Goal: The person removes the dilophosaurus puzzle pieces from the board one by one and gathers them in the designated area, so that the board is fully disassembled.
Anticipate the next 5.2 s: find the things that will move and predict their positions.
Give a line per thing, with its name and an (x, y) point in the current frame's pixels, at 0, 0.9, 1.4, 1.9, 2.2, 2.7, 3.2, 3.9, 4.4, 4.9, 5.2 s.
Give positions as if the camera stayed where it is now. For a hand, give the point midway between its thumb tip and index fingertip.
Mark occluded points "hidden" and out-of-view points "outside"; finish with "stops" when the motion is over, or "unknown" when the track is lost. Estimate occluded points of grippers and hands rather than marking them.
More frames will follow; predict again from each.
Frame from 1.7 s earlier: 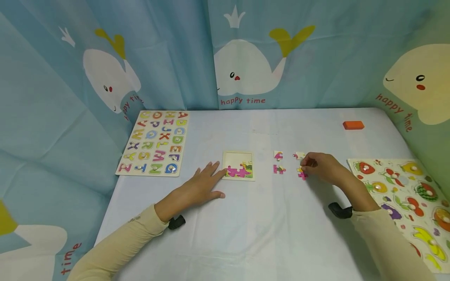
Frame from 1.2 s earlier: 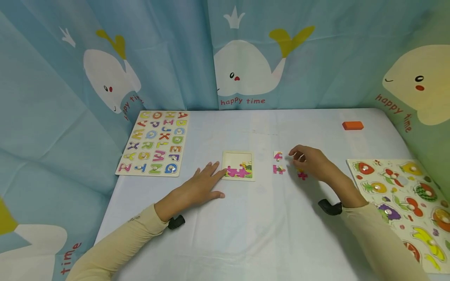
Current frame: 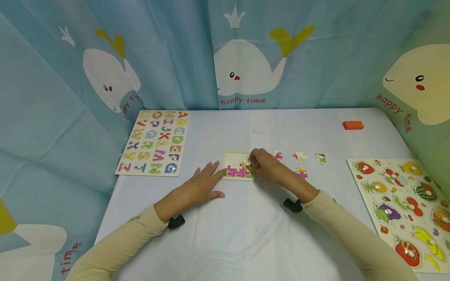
yellow and green jigsaw piece: (246, 165) (246, 164) (247, 164) (260, 156) (289, 154) (322, 173) stops
right hand: (259, 166) (259, 165) (260, 164) (274, 155) (303, 154) (335, 171) (334, 170) (264, 160) (241, 170) stops

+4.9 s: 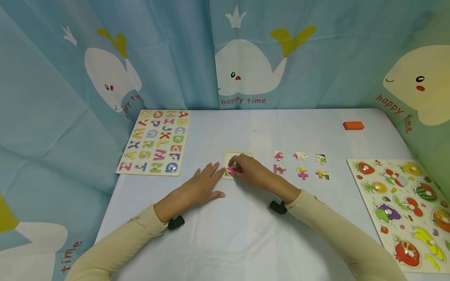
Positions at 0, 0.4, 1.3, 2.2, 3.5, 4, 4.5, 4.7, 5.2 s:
pink and green corner jigsaw piece: (231, 170) (231, 170) (230, 168) (270, 170) (281, 186) stops
right hand: (241, 170) (240, 171) (240, 168) (281, 169) (288, 179) (262, 167) (250, 172) stops

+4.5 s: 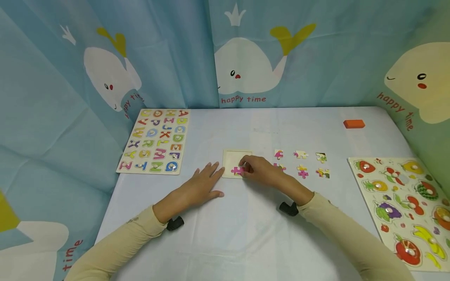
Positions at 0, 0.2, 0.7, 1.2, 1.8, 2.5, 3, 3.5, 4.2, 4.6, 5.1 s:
pink jigsaw piece: (238, 170) (238, 170) (238, 170) (238, 170) (238, 170) (260, 163) (300, 177) (302, 187) stops
right hand: (250, 171) (250, 172) (250, 172) (251, 172) (251, 171) (276, 165) (315, 178) (315, 187) (302, 178) (274, 166) (258, 169)

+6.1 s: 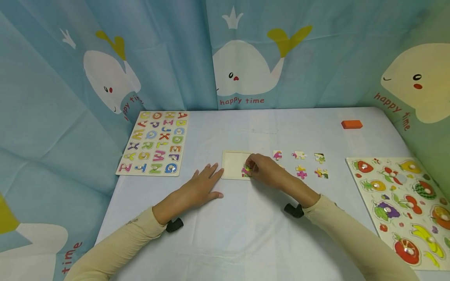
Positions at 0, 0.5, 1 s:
green and pink corner jigsaw piece: (247, 169) (265, 171) hidden
right hand: (257, 170) (276, 170) unknown

